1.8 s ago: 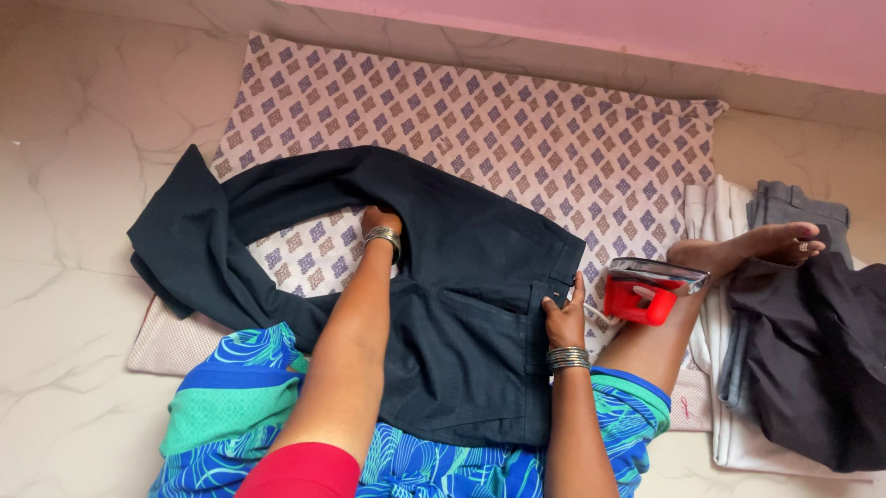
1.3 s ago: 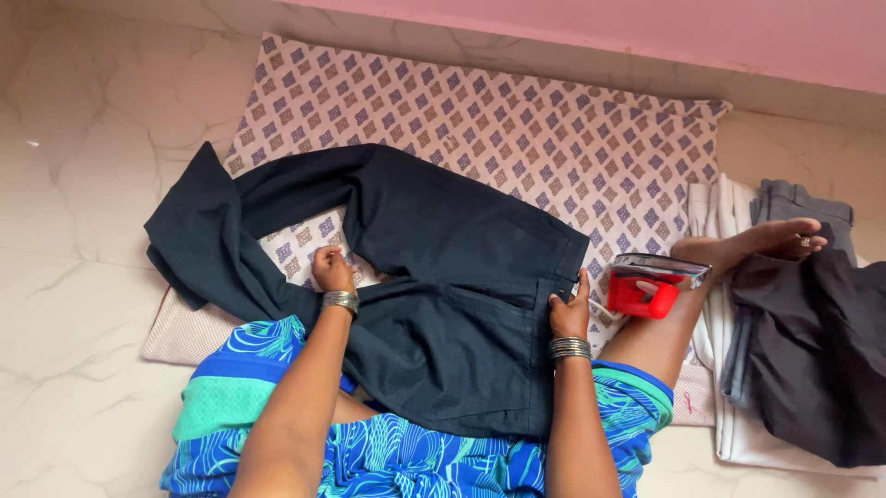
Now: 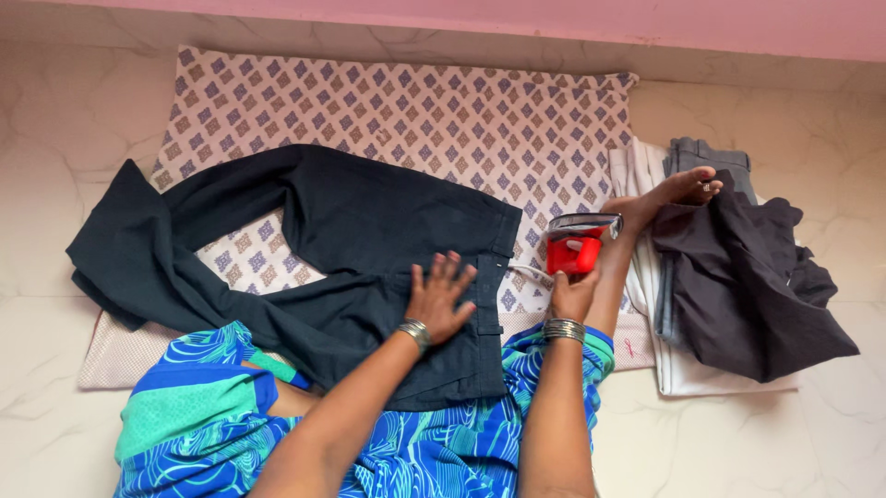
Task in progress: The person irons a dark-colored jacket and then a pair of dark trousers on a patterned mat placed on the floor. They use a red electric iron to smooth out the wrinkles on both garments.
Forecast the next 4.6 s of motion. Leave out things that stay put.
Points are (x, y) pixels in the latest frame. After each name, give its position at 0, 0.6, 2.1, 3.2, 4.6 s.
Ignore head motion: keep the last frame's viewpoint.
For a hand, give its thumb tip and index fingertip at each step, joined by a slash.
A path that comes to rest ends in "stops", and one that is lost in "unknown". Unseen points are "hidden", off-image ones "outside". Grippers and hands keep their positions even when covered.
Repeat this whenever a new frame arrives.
red electric iron: (579, 243) (573, 230) (381, 254) (386, 228) (451, 249)
left hand: (466, 306)/(462, 267) (402, 324)/(400, 289) (366, 315)/(352, 284) stops
right hand: (566, 273)/(596, 258) (562, 264)/(578, 240) (404, 252)/(372, 231) (400, 228)/(376, 193) (460, 256)/(467, 217)

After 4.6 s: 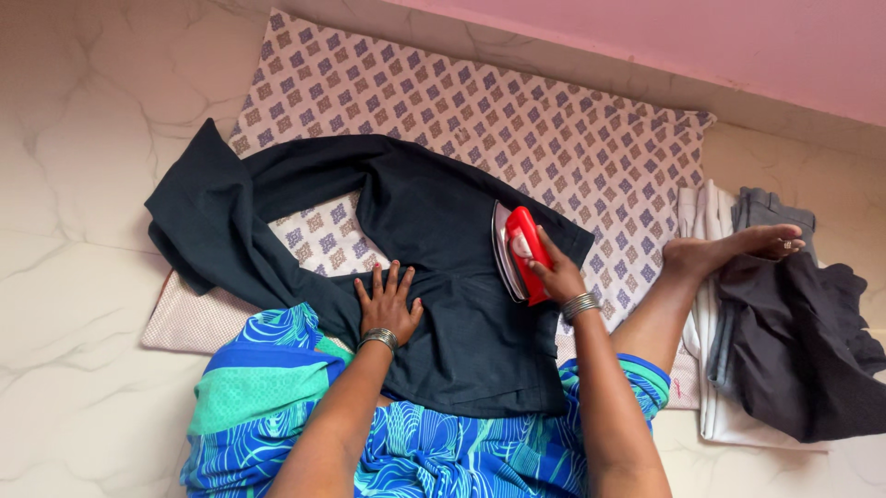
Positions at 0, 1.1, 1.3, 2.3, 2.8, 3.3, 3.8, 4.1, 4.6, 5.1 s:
red electric iron: (519, 253) (520, 241) (532, 246) (549, 254) (558, 266) (555, 243) (616, 282) (575, 291) (579, 270) (586, 285)
right hand: (527, 262)/(540, 224) (529, 250)/(543, 218) (538, 257)/(558, 225) (563, 257)/(579, 226) (570, 268)/(591, 242) (572, 250)/(589, 222) (629, 295)/(648, 267) (594, 301)/(608, 272) (597, 276)/(609, 247) (603, 292)/(622, 267)

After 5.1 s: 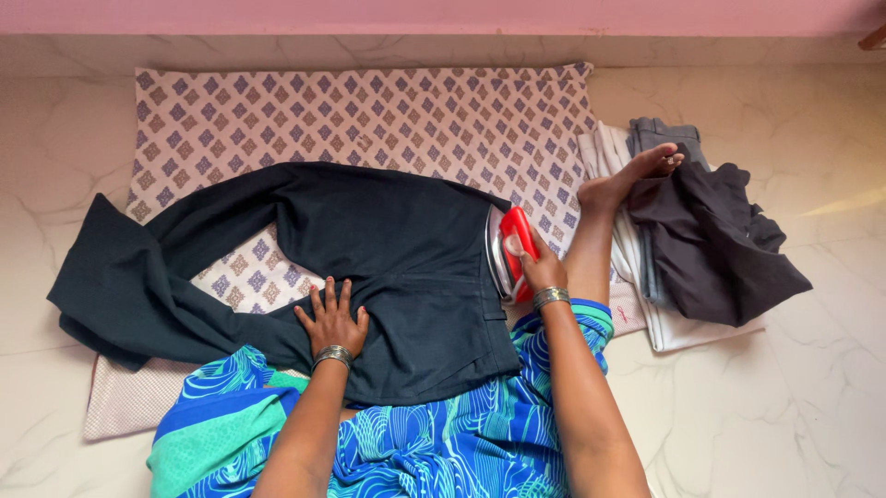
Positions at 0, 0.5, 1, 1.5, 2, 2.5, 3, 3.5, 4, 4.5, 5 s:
dark trousers: (341, 252) (341, 252) (341, 252) (341, 252) (341, 252) (341, 252) (349, 272) (345, 270) (373, 272) (377, 267) (382, 269)
red electric iron: (511, 252) (552, 232) (574, 201) (562, 215) (569, 219) stops
left hand: (362, 309)/(346, 279) (361, 308)/(344, 279) (357, 310)/(340, 280) (356, 309)/(339, 278) (357, 308)/(340, 279) (353, 322)/(338, 285) (146, 350)/(124, 348) (125, 360)/(96, 374) (141, 338)/(127, 324) (201, 316)/(202, 308) (230, 309)/(236, 298)
right hand: (524, 253)/(534, 225) (559, 249)/(566, 243) (550, 225)/(575, 210) (558, 227)/(568, 221) (514, 273)/(523, 258) (482, 359)/(496, 330) (509, 398)/(497, 356) (524, 351)/(521, 337) (578, 328)/(589, 326) (572, 332)/(585, 329) (572, 333)/(585, 331)

